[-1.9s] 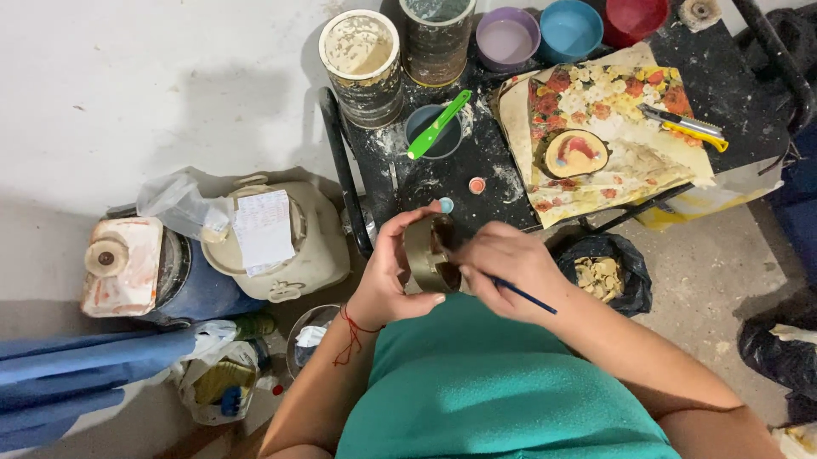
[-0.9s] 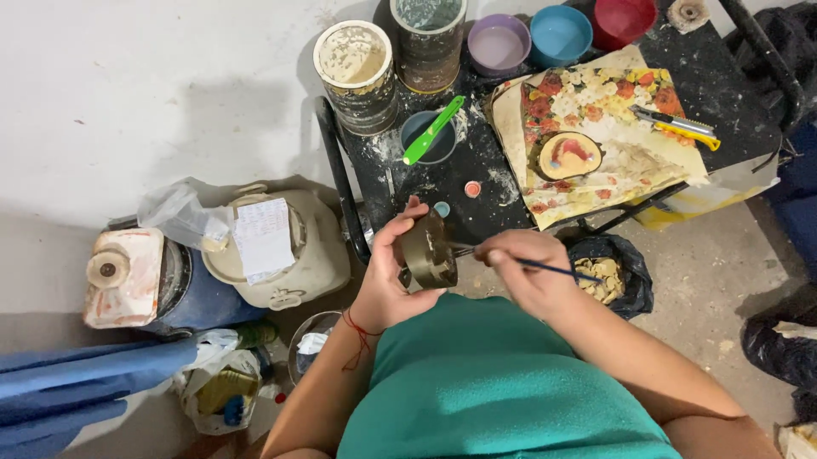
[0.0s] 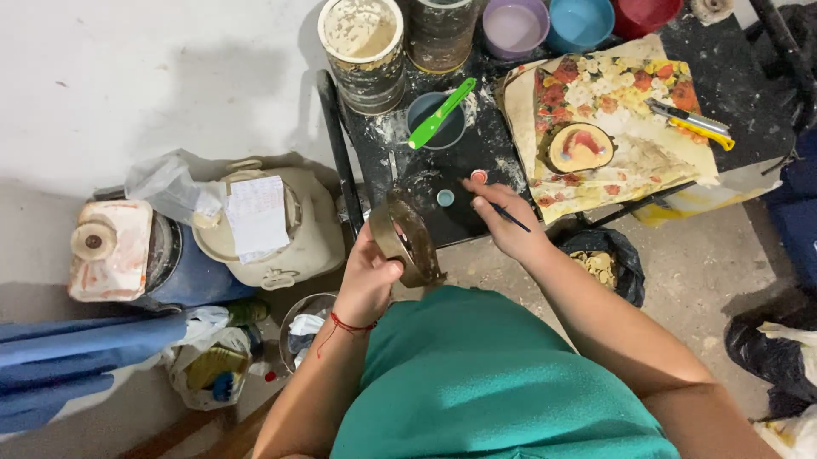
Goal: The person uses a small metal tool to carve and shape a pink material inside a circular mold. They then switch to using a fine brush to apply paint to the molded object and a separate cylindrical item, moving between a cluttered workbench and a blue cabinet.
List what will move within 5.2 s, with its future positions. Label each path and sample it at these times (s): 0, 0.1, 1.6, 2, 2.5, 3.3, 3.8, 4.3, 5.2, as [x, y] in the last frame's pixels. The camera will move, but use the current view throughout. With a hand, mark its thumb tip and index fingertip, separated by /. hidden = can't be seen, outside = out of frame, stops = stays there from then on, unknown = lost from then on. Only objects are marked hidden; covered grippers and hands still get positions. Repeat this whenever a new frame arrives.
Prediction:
brass flask ring: [406, 240] [401, 240] [432, 250] [434, 255] [441, 264] [460, 258] [654, 155] [702, 145] [714, 113]
blue-handled paintbrush: [495, 207] [484, 204] [503, 254] [512, 242] [510, 268] [577, 272] [666, 366] [805, 407] outside
flask base with horseshoe-shaped denture mold: [580, 148] [580, 148] [580, 148] [580, 148] [580, 148] [580, 148] [580, 148] [580, 148] [599, 147]
left hand: [408, 266]/[394, 219] [406, 260]/[393, 209] [411, 234]/[423, 212] [417, 243]/[427, 217] [433, 272]/[421, 209] [450, 275]/[432, 208] [577, 188]/[599, 127] [609, 168]/[613, 114] [602, 171]/[600, 129]
right hand: [475, 199]/[465, 184] [467, 197]/[459, 189] [462, 247]/[461, 257] [476, 247]/[474, 253] [473, 268]/[474, 275] [553, 258]/[540, 243] [657, 343]/[645, 331] [798, 383]/[775, 370] outside

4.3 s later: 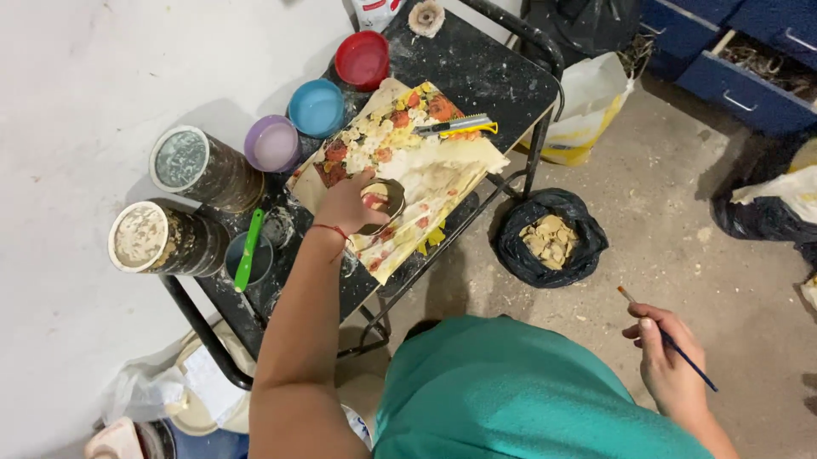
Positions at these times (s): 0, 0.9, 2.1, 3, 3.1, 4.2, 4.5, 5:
brass flask ring: [380, 200] [380, 204] [382, 202] [440, 46] [447, 37] [436, 45] stops
blue-handled paintbrush: [666, 338] [690, 214] [692, 228] [768, 204] [780, 204] outside outside outside
flask base with horseshoe-shaped denture mold: [375, 199] [380, 205] [380, 201] [438, 47] [444, 38] stops
left hand: [387, 218]/[373, 170] [387, 222]/[374, 184] [393, 225]/[378, 182] [443, 76]/[434, 24] [451, 70]/[442, 14] outside outside outside
right hand: [648, 317]/[631, 311] [667, 194]/[652, 194] [669, 207]/[654, 205] [747, 178]/[730, 176] [760, 182]/[745, 179] outside outside outside

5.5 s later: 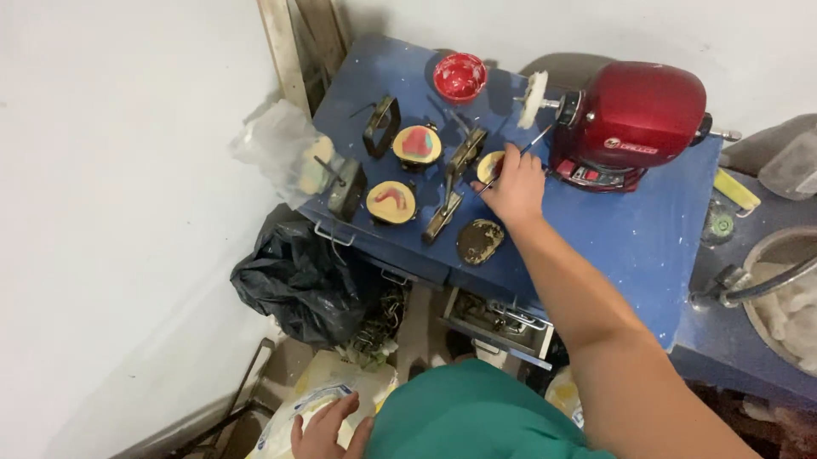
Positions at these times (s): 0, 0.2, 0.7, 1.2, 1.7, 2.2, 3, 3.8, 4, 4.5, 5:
blue-handled paintbrush: [521, 153] [531, 163] [531, 246] [532, 196] [529, 182] [554, 266] outside outside outside outside outside
flask base with pink and blue upper denture mold: [494, 168] [501, 177] [436, 314] [397, 339] [381, 362] outside outside outside outside outside outside
brass flask ring: [501, 185] [501, 185] [501, 185] [501, 185] [504, 183] [520, 234] outside outside outside outside outside
plaster-stained metal flask lid: hidden hidden [505, 177] [505, 177] [497, 180] [491, 204] hidden hidden hidden hidden hidden
left hand: [374, 411]/[362, 392] [408, 373]/[400, 352] [387, 315]/[442, 285] [342, 341]/[408, 303] [327, 375]/[388, 323] outside/[355, 449] outside outside outside outside outside
right hand: [474, 187]/[509, 145] [481, 197]/[514, 151] [511, 240]/[498, 226] [519, 194]/[514, 192] [506, 207]/[504, 197] [522, 255]/[513, 245] outside outside outside outside outside

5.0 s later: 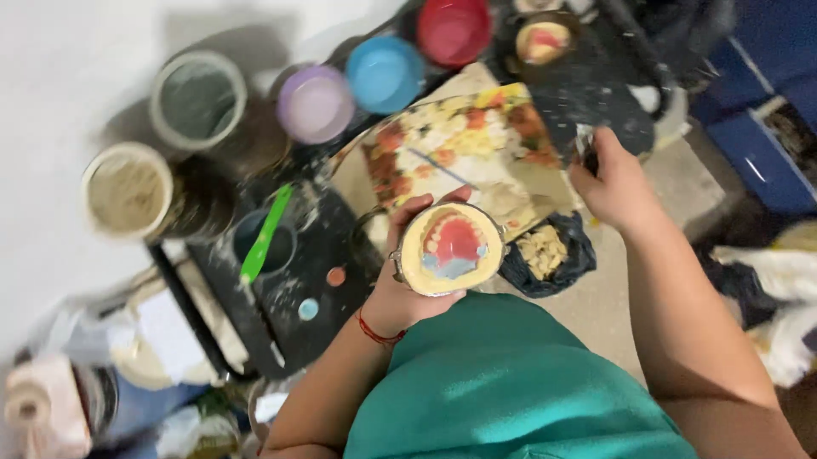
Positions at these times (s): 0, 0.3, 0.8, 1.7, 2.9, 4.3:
flask base with pink and blue upper denture mold: [449, 249] [564, 234] outside [807, 259] [789, 255] [816, 243]
yellow utility knife: [586, 147] [666, 261] outside outside outside [794, 291]
left hand: [471, 295]/[432, 200] [572, 276]/[554, 177] outside/[816, 236] outside/[804, 218] [793, 327]/[784, 210] [813, 262]/outside
right hand: [569, 171]/[580, 155] [661, 264]/[644, 265] outside outside outside [811, 280]/[771, 296]

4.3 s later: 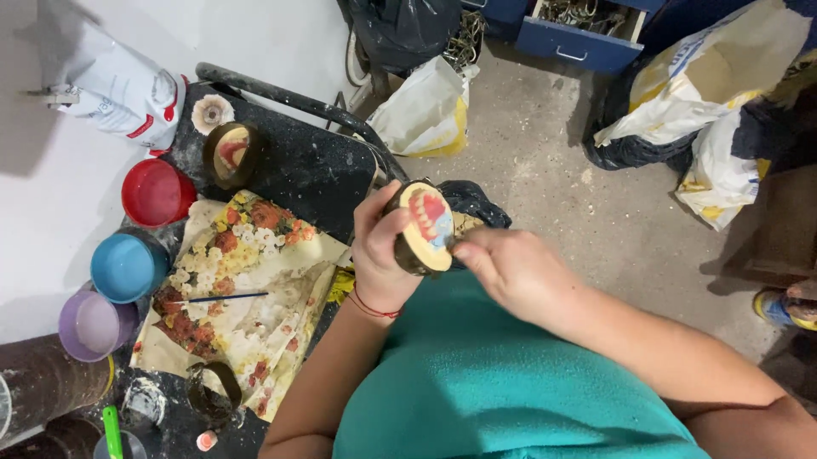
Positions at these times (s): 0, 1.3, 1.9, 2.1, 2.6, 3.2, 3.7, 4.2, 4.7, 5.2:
flask base with pink and blue upper denture mold: [423, 227] [437, 232] [442, 241] [438, 245] [431, 242] [438, 245] [422, 232] [437, 238] [441, 233] [468, 247]
yellow utility knife: [479, 247] [483, 227] [484, 231] [479, 232] [466, 224] [502, 182] [500, 246] [515, 222] [522, 217] [531, 193]
left hand: [449, 232]/[406, 215] [396, 218]/[441, 201] [409, 238]/[434, 201] [409, 251]/[427, 209] [394, 242]/[420, 213] [397, 219]/[445, 212] [367, 212]/[447, 226] [389, 205]/[457, 247] [402, 212]/[453, 224] [440, 243]/[452, 190]
right hand: [459, 246]/[471, 260] [484, 229]/[483, 229] [478, 231]/[489, 237] [474, 232]/[484, 238] [464, 231]/[475, 228] [482, 199]/[492, 186] [465, 290]/[497, 244] [463, 289]/[498, 226] [477, 279]/[499, 219] [501, 214]/[524, 173]

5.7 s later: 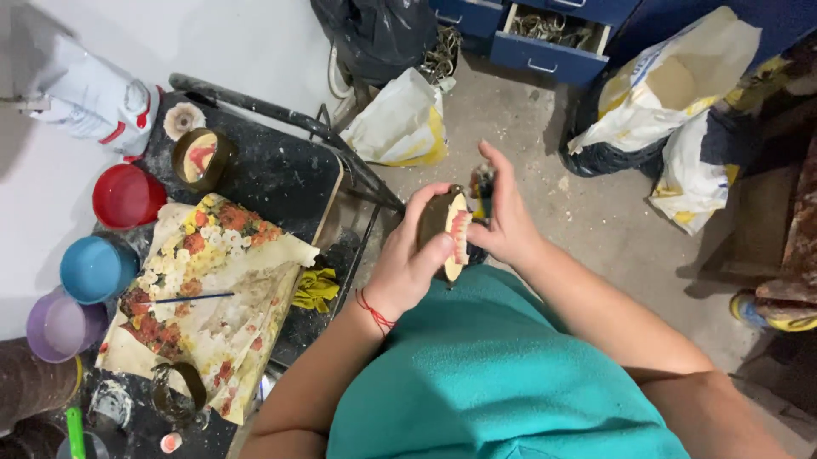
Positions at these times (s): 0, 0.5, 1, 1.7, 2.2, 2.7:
flask base with pink and blue upper denture mold: [448, 235] [425, 266] [280, 409] outside outside outside
yellow utility knife: [483, 191] [513, 227] [493, 252] [225, 275] hidden hidden
left hand: [446, 231]/[442, 182] [402, 263]/[412, 217] [237, 428]/[262, 347] outside outside outside
right hand: [463, 217]/[489, 155] [494, 218]/[490, 202] [486, 267]/[493, 244] [223, 291]/[193, 282] [274, 423]/[278, 409] outside

